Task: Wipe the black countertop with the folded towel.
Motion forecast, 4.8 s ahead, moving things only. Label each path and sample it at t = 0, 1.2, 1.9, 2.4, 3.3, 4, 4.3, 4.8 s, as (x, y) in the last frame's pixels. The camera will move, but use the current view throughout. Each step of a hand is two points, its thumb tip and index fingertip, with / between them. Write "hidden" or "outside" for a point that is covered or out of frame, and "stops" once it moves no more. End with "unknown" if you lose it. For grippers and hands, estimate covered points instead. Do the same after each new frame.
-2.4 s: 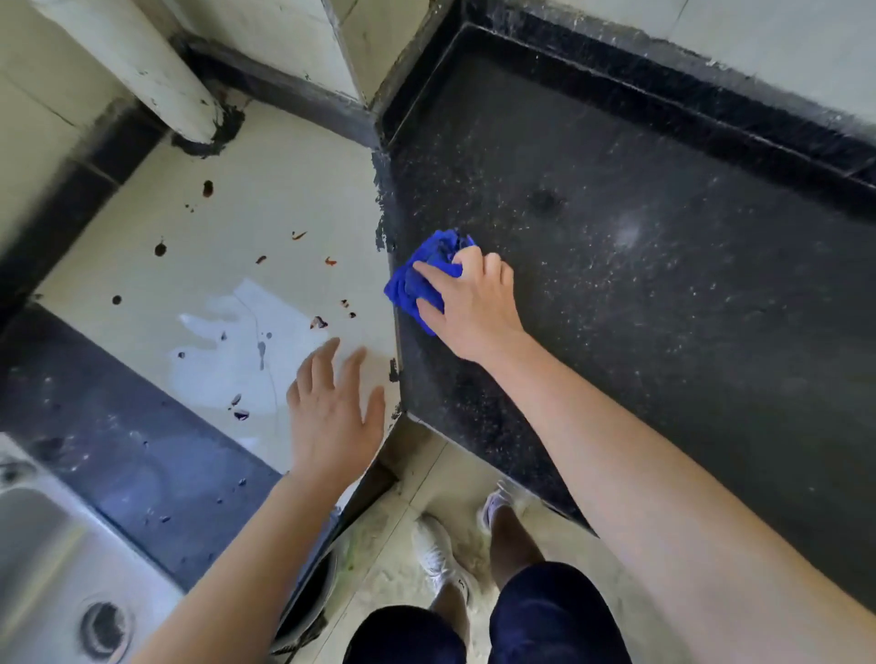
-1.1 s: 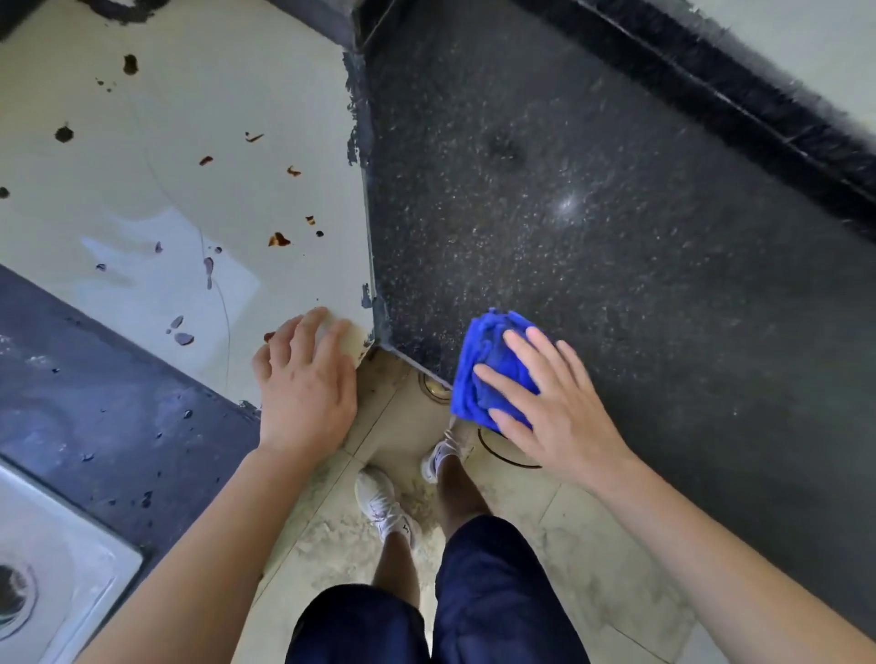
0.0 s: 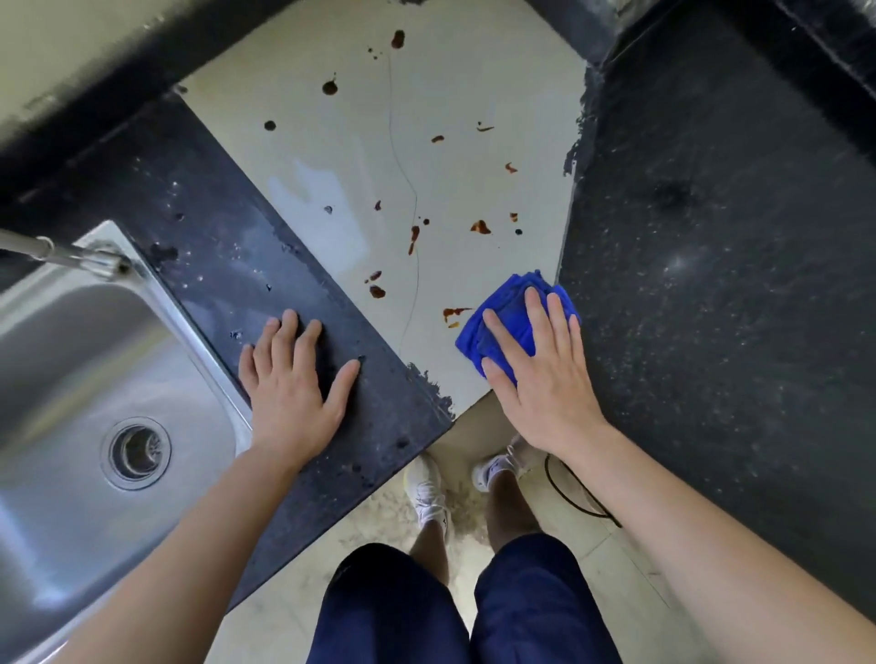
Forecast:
folded blue towel: (515, 324) (475, 350) (334, 169) (436, 300) (498, 264) (505, 275) (533, 101) (498, 198)
left hand: (348, 363)/(313, 331) (311, 321)/(286, 287) (313, 318)/(293, 282) (313, 318)/(297, 283) (314, 319)/(296, 281) (381, 251)/(313, 207) (397, 254)/(324, 202) (399, 251)/(325, 201)
right hand: (494, 358)/(498, 309) (459, 386)/(456, 336) (312, 200)/(312, 158) (416, 334)/(418, 285) (475, 284)/(495, 239) (492, 307)/(493, 256) (515, 116)/(530, 80) (495, 232)/(478, 190)

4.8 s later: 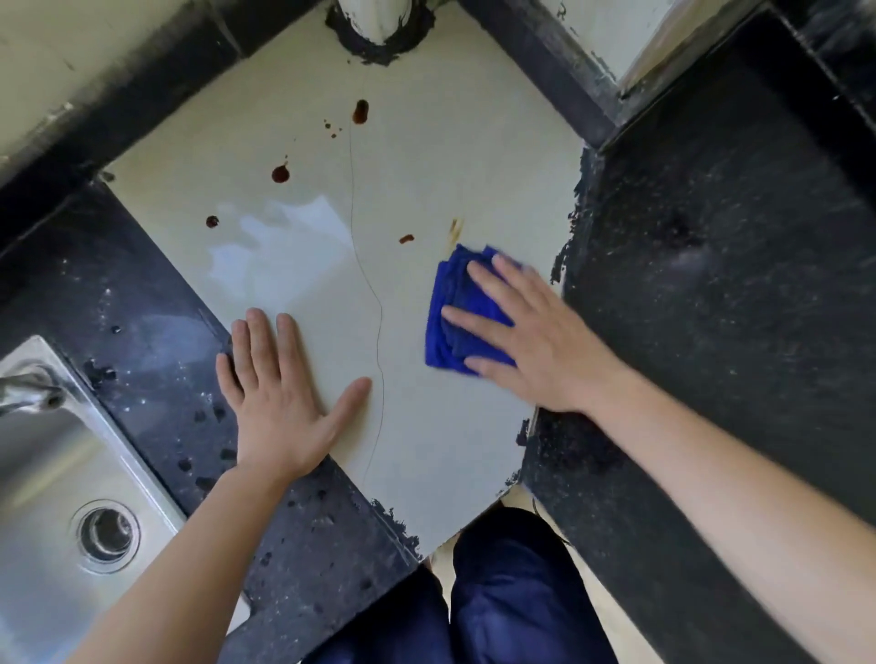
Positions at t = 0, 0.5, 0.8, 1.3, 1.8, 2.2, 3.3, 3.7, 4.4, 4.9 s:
folded blue towel: (475, 311) (443, 323) (499, 242) (447, 384) (434, 96) (446, 307) (339, 122) (376, 168) (299, 102) (284, 173)
left hand: (361, 378)/(277, 315) (360, 376)/(277, 315) (361, 376)/(276, 315) (359, 376)/(278, 313) (345, 368)/(279, 315) (342, 366)/(279, 316) (324, 364)/(281, 316) (237, 298)/(179, 257) (248, 299)/(173, 252) (241, 296)/(175, 252)
right hand: (470, 351)/(453, 299) (433, 365)/(418, 314) (497, 278)/(478, 232) (442, 429)/(416, 378) (411, 130)/(420, 82) (447, 349)/(419, 301) (322, 159)/(323, 108) (367, 204)/(362, 150) (277, 131)/(289, 77) (281, 207)/(271, 151)

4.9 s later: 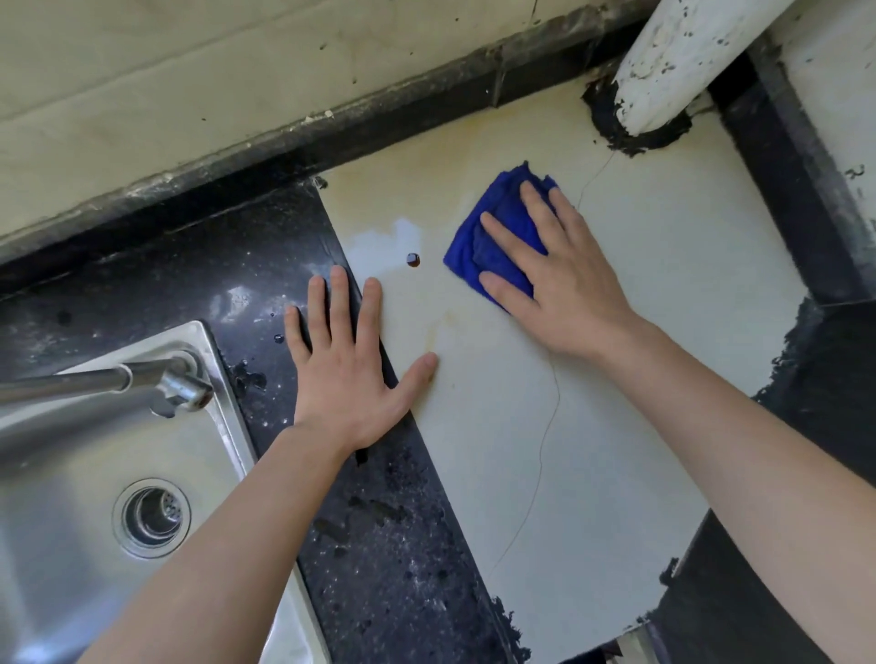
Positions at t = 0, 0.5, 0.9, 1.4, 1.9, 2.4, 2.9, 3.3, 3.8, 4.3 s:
folded blue towel: (505, 234) (527, 334) (501, 140) (469, 238) (434, 294) (419, 315) (429, 204) (555, 498) (471, 410) (613, 391)
left hand: (428, 347)/(365, 277) (405, 342)/(366, 280) (413, 345)/(366, 281) (340, 362)/(306, 312) (326, 389)/(300, 333) (328, 391)/(301, 335) (330, 388)/(301, 336) (335, 462)/(304, 410) (386, 612)/(341, 536) (389, 614)/(332, 538)
right hand: (492, 268)/(495, 207) (513, 383)/(505, 324) (456, 162)/(484, 111) (438, 265)/(452, 209) (414, 330)/(416, 278) (398, 357)/(400, 303) (398, 235)/(407, 181) (530, 537)/(528, 478) (446, 446)/(458, 390) (578, 406)/(608, 353)

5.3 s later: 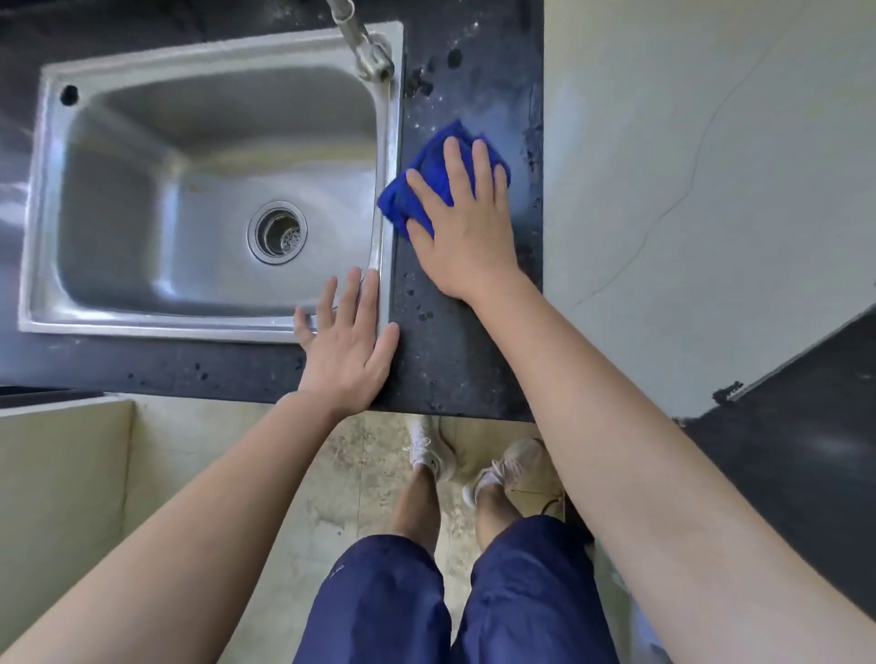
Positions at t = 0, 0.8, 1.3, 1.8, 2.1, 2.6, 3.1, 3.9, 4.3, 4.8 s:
folded blue towel: (442, 183) (436, 282) (385, 382) (511, 364) (497, 354) (447, 201) (492, 176) (438, 95) (432, 80) outside
left hand: (387, 321)/(368, 271) (375, 331)/(374, 275) (315, 358)/(332, 310) (323, 353)/(334, 307) (327, 346)/(333, 303) (340, 319)/(343, 276) (411, 197)/(392, 148) (444, 200)/(384, 146) (459, 210)/(376, 147) (461, 211)/(380, 143)
right hand: (415, 218)/(421, 172) (410, 315)/(419, 264) (369, 422)/(370, 371) (494, 396)/(498, 345) (477, 387)/(474, 331) (431, 232)/(435, 177) (464, 201)/(485, 151) (421, 137)/(413, 90) (418, 120)/(417, 70) (412, 14)/outside

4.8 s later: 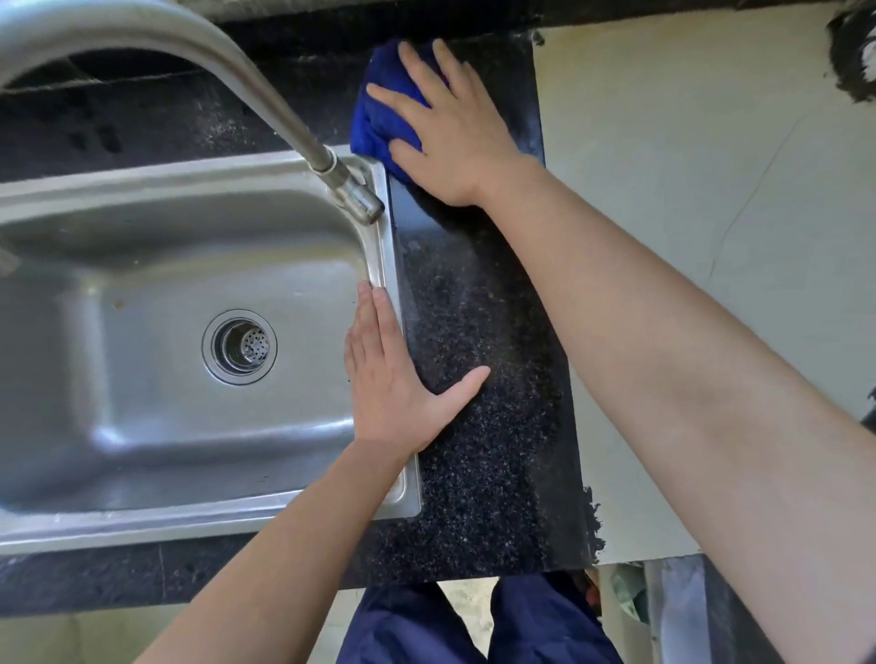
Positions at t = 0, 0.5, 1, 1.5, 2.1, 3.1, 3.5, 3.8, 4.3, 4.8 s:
folded blue towel: (404, 111) (501, 170) (441, 205) (430, 182) (442, 143) (507, 525) (444, 559) (282, 552) (383, 551) (188, 572)
left hand: (483, 365)/(377, 290) (483, 361)/(380, 290) (482, 362)/(377, 290) (482, 361)/(378, 288) (478, 360)/(378, 288) (388, 506)/(367, 442) (341, 560)/(315, 494) (241, 653)/(204, 594) (187, 632)/(150, 585) (30, 658)/outside
right hand: (395, 140)/(377, 85) (486, 197)/(501, 145) (441, 244)/(423, 203) (418, 224)/(407, 176) (427, 186)/(422, 134) (471, 553)/(491, 501) (429, 600)/(423, 542) (294, 598)/(264, 556) (383, 592)/(361, 542) (204, 612)/(174, 566)

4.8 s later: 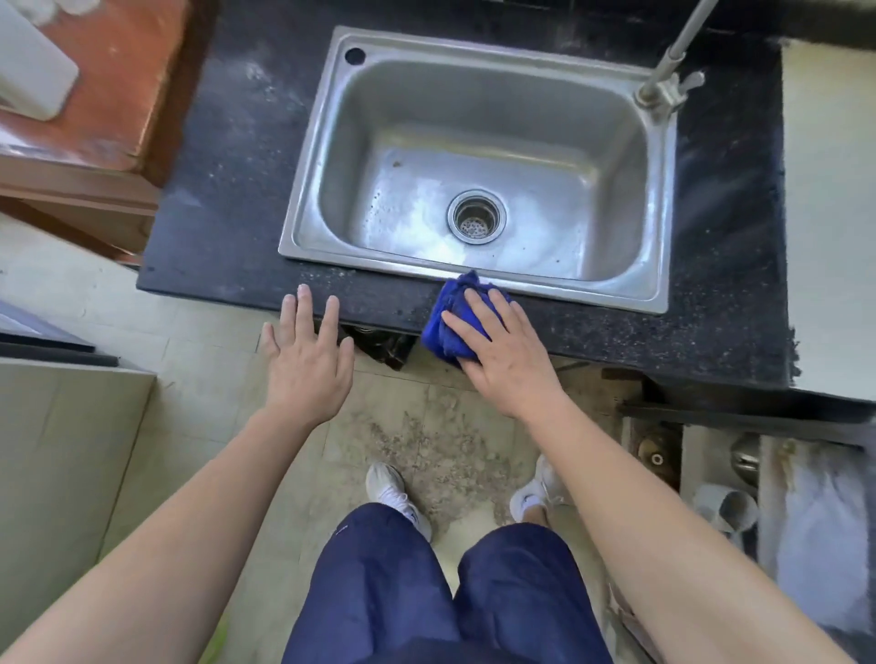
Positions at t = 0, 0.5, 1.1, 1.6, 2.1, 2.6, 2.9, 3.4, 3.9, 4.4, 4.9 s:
folded blue towel: (465, 320) (470, 321) (504, 328) (398, 311) (267, 291) (334, 305) (200, 259) (244, 272) (149, 239) (238, 228) (210, 181)
left hand: (343, 341)/(327, 300) (348, 348)/(337, 297) (334, 345)/(336, 296) (271, 314)/(258, 274) (189, 284)/(191, 253) (191, 282)/(194, 252) (124, 306)/(137, 279) (133, 311)/(135, 273) (98, 308)/(96, 271) (163, 272)/(163, 242) (196, 259)/(157, 222)
right hand: (464, 358)/(454, 314) (459, 352)/(462, 307) (502, 364)/(493, 319) (395, 351)/(385, 308) (270, 331)/(254, 288) (327, 343)/(328, 297) (185, 294)/(181, 251) (236, 308)/(238, 272) (128, 259)/(130, 224) (237, 257)/(238, 215) (213, 208)/(211, 184)

